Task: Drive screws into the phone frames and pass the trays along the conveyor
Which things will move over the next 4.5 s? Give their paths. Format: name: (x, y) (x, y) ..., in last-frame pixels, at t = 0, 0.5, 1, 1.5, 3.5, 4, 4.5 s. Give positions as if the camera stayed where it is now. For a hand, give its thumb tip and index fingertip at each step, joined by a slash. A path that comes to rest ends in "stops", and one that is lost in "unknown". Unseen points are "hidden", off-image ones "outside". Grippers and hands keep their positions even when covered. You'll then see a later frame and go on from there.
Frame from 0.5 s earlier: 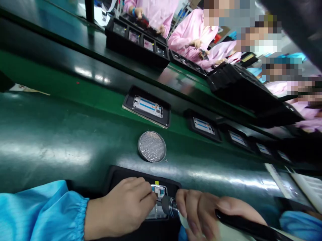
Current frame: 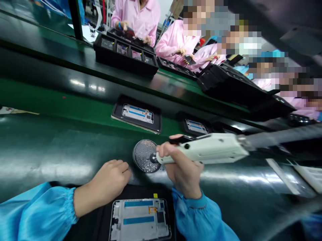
white electric screwdriver: (204, 150) (184, 147) (184, 149) (195, 217) outside outside outside
silver phone frame with blue strips: (140, 219) (140, 219) (143, 216) (142, 220) outside outside outside
left hand: (131, 172)/(128, 177) (141, 205)/(136, 202) (142, 226)/(141, 221) outside/(142, 236) outside outside outside
right hand: (171, 145)/(174, 141) (155, 144)/(160, 139) (153, 145)/(158, 140) (173, 208)/(173, 194) (309, 182)/(301, 198) unknown

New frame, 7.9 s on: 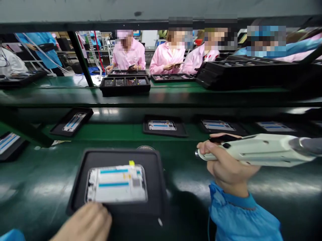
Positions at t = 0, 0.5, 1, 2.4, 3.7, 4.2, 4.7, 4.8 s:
white electric screwdriver: hidden (194, 152) (160, 148) (159, 189) hidden (148, 194) (230, 166) (235, 172)
black plastic tray with pale edge: (118, 186) (136, 222) (140, 216) stops
silver phone frame with blue strips: (117, 184) (140, 229) (139, 223) (148, 227) (148, 225) (148, 224) outside outside
left hand: (101, 221)/(113, 220) (131, 195)/(135, 197) (136, 178)/(135, 184) outside/(153, 235) outside/(149, 229) outside/(149, 218) outside outside

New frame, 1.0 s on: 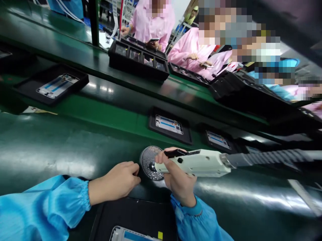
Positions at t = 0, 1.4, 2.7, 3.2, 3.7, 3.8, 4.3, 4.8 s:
white electric screwdriver: (196, 163) outside hidden (190, 240) outside outside hidden hidden
silver phone frame with blue strips: (136, 236) (144, 238) (146, 240) (147, 239) outside outside outside outside
left hand: (137, 179)/(134, 185) outside outside outside/(149, 232) outside outside outside outside
right hand: (164, 156)/(168, 152) (197, 233)/(203, 217) unknown

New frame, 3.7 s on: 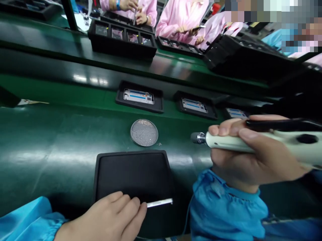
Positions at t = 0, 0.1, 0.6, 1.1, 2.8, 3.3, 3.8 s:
white electric screwdriver: (272, 141) (279, 147) outside outside hidden hidden hidden
black plastic tray with pale edge: (133, 184) (133, 184) (133, 184) (133, 184) (132, 179) (60, 81) (64, 83)
silver phone frame with blue strips: (148, 204) (149, 207) (151, 215) (148, 214) (132, 188) (67, 81) (69, 82)
left hand: (135, 222)/(146, 205) (137, 228)/(147, 210) (138, 233)/(149, 214) (136, 227)/(152, 211) (113, 153)/(115, 152) (46, 73)/(39, 67) (106, 107)/(105, 102)
right hand: (243, 132)/(255, 119) (243, 134)/(257, 122) (258, 136)/(271, 129) (259, 134)/(270, 130) unknown

